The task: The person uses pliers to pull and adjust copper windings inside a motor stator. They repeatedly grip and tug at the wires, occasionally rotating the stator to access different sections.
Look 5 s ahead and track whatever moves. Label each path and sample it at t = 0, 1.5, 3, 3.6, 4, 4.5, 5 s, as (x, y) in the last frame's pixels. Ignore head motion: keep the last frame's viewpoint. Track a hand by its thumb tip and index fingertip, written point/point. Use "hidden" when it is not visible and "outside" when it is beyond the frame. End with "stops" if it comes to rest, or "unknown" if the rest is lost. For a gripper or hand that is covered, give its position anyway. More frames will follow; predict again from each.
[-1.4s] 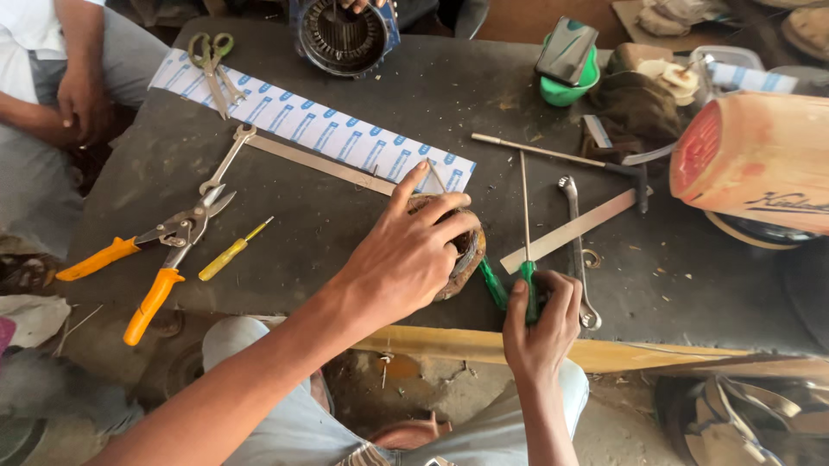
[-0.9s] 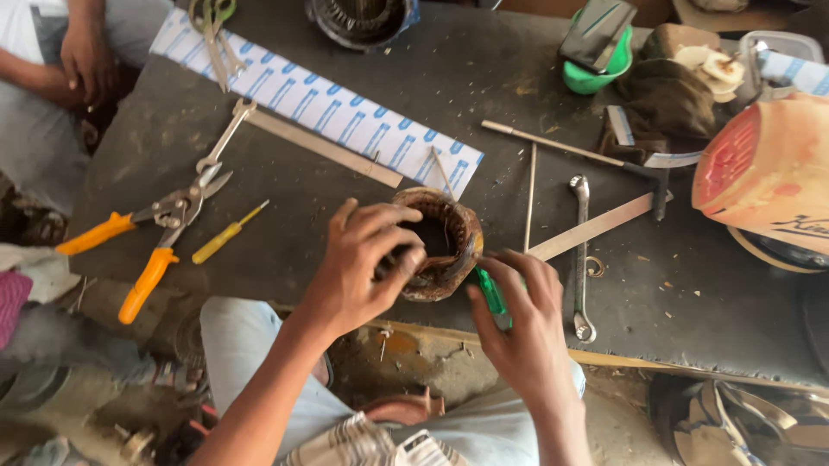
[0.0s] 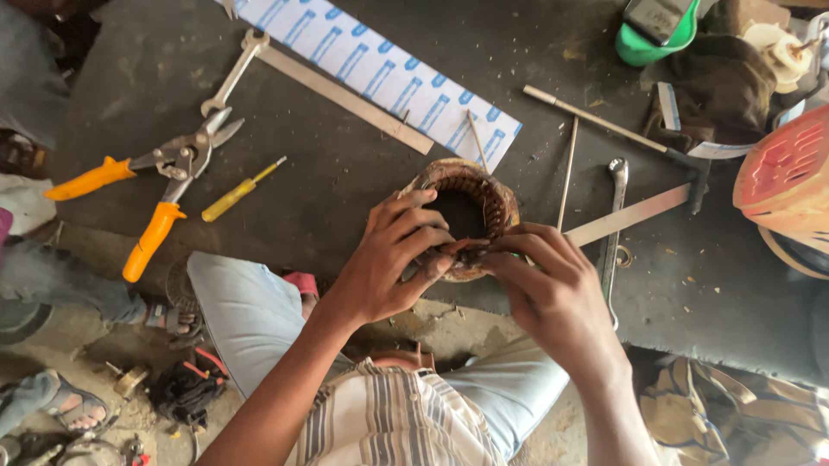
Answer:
orange-handled snips (cutting pliers): (168, 166) (168, 166) (168, 166) (197, 227) (293, 266) (390, 300) (516, 354)
motor stator with copper windings: (461, 219) (457, 244) (438, 237) stops
left hand: (449, 264)/(448, 242) (482, 256)/(460, 257) (239, 245)/(165, 171) (217, 277)/(171, 202) (315, 320)/(293, 272) (385, 378)/(381, 279) (438, 310)/(443, 261)
right hand: (506, 278)/(491, 260) (541, 297)/(551, 283) (543, 334)/(549, 318) (417, 354)/(410, 337) (367, 353)/(358, 334) (352, 445)/(402, 299) (478, 426)/(492, 371)

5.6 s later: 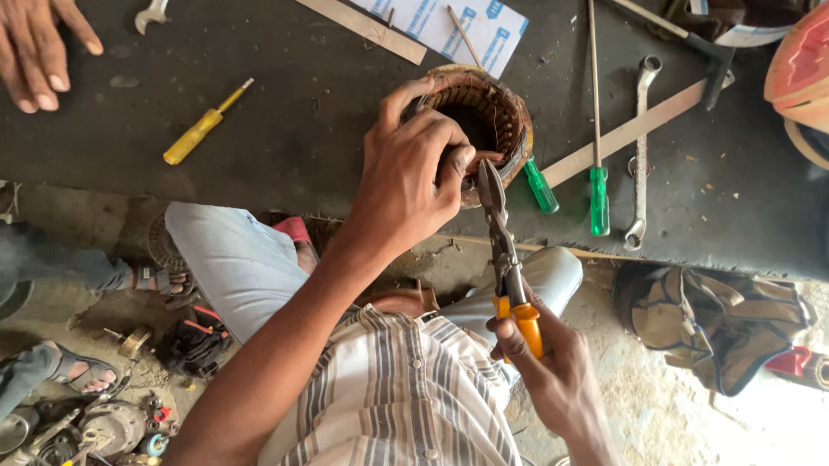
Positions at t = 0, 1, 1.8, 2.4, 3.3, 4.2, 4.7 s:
orange-handled snips (cutting pliers): (506, 265) (551, 253) (502, 236) (499, 238) (501, 239) (485, 238) (483, 237)
motor stator with copper windings: (466, 135) (461, 118) (465, 117) (468, 111) (472, 113) (468, 116) (460, 118)
right hand: (500, 322)/(510, 288) (562, 294)/(583, 326) (490, 276)/(510, 250) (482, 267)/(496, 249) (489, 271)/(493, 275) (470, 270)/(477, 287) (466, 265)/(476, 282)

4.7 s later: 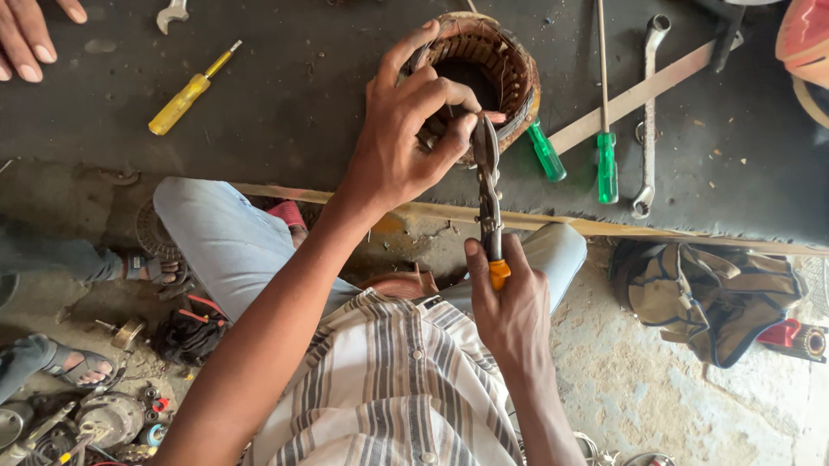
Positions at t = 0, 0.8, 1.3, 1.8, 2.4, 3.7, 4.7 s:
orange-handled snips (cutting pliers): (491, 214) (487, 212) (489, 213) (484, 214) (497, 205) (490, 200) (503, 228)
motor stator with copper windings: (470, 85) (474, 85) (479, 79) (479, 76) (474, 77) (476, 72) (475, 67)
left hand: (469, 121)/(471, 108) (470, 118)/(473, 108) (472, 121)/(474, 111) (475, 127)/(480, 115) (471, 118)/(475, 110) (473, 116)/(475, 106) (482, 88)/(468, 80)
right hand: (473, 243)/(483, 261) (473, 243)/(475, 260) (475, 244)/(470, 251) (468, 238)/(465, 248) (486, 240)/(502, 249) (480, 229)/(483, 240) (490, 254)/(485, 262)

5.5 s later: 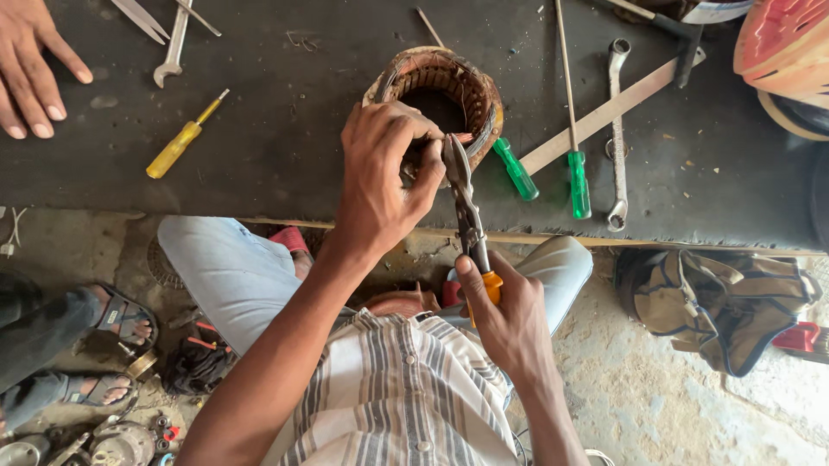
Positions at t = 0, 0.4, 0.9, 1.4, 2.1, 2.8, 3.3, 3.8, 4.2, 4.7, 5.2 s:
orange-handled snips (cutting pliers): (473, 233) (472, 223) (502, 256) (498, 264) (482, 233) (475, 225) (478, 227) (480, 239) (476, 229) stops
motor stator with copper windings: (434, 115) (432, 115) (431, 115) (449, 128) (434, 117) (437, 112) (437, 112) (439, 115) (435, 114) stops
left hand: (438, 148)/(434, 135) (434, 149)/(430, 138) (438, 159)/(422, 136) (466, 108)/(471, 118) (439, 157)/(435, 146) (438, 151)/(435, 143) (444, 167)/(438, 148) stops
right hand: (462, 259)/(463, 272) (457, 248)/(471, 267) (489, 282)/(478, 292) (487, 291)/(479, 294) (480, 271)/(482, 288) (467, 257)/(473, 271) (472, 257)/(482, 277) (471, 270)/(472, 279) (469, 259)/(477, 270) (473, 258)/(482, 266) (467, 262)/(472, 277)

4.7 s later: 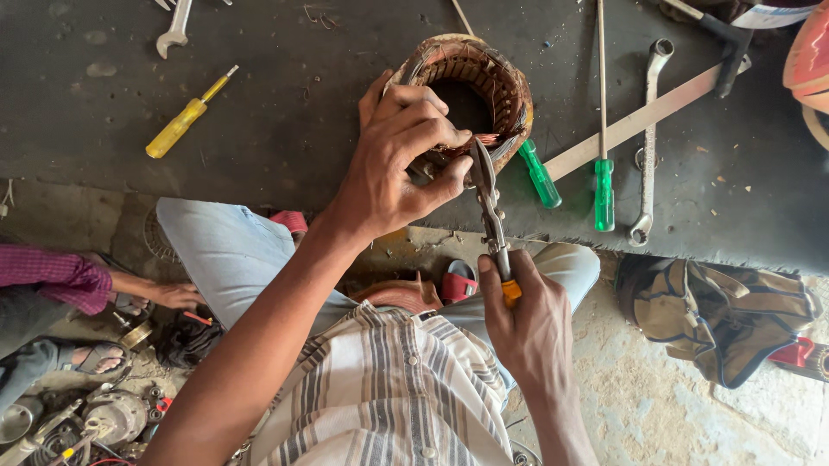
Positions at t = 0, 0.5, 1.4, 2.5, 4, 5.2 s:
right hand: (488, 261)/(496, 269) (481, 265)/(483, 279) (489, 258)/(501, 281) (483, 257)/(478, 274) (482, 259)/(474, 274) (484, 246)/(490, 260)

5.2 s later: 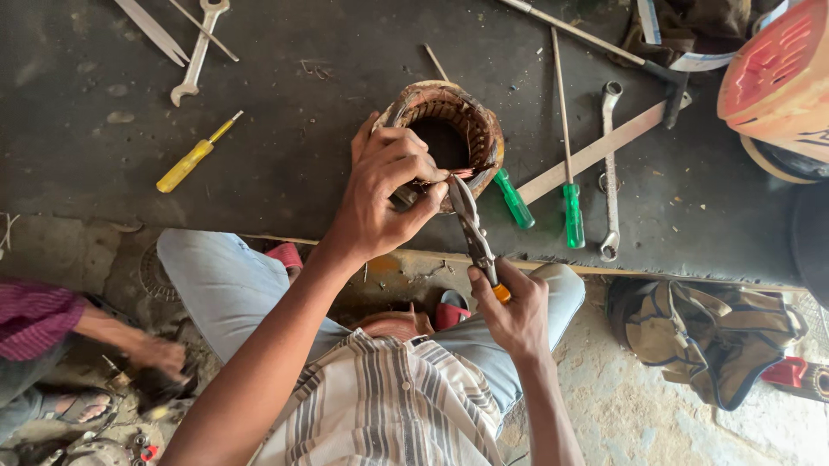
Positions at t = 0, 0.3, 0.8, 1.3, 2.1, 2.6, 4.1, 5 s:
orange-handled snips (cutting pliers): (478, 245) (484, 243) (474, 293) (477, 294) (482, 286) (487, 292) (486, 258) (471, 248)
left hand: (444, 188)/(439, 184) (445, 187)/(440, 182) (441, 181)/(435, 174) (449, 189)/(457, 151) (477, 156)/(476, 145) (497, 166)/(484, 162) (437, 167)/(440, 167) (436, 168)/(438, 167)
right hand: (473, 271)/(480, 285) (477, 268)/(481, 283) (469, 320)/(476, 333) (470, 320)/(474, 332) (478, 317)/(482, 327) (476, 318)/(478, 330) (481, 273)/(519, 333) (457, 276)/(469, 292)

